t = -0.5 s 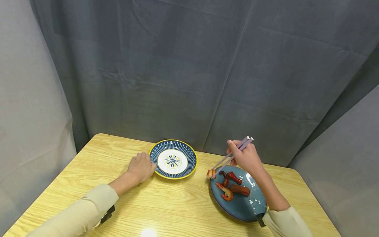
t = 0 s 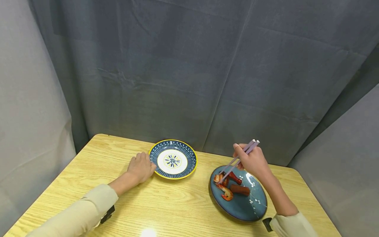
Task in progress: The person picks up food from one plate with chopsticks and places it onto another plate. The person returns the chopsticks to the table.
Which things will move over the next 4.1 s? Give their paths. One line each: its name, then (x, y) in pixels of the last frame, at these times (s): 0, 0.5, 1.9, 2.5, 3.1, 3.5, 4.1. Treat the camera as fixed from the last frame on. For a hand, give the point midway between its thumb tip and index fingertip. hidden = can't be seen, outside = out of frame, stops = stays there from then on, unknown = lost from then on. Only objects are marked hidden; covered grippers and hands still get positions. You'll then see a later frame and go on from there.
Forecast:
piece of pork belly: (219, 178) (224, 182) (242, 194) (246, 198) (248, 202) stops
pair of lavender chopsticks: (238, 161) (244, 163) (265, 173) (267, 176) stops
right hand: (238, 152) (243, 154) (263, 163) (265, 165) stops

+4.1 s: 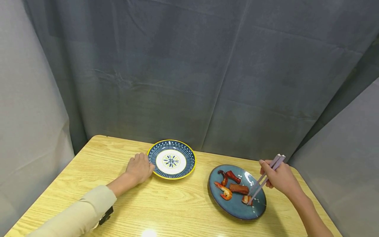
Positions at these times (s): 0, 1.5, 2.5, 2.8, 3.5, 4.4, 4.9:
pair of lavender chopsticks: (266, 177) (275, 172) (285, 174) (284, 177) (282, 181) (282, 190) (282, 199)
right hand: (264, 167) (273, 164) (282, 166) (281, 169) (279, 174) (279, 187) (279, 197)

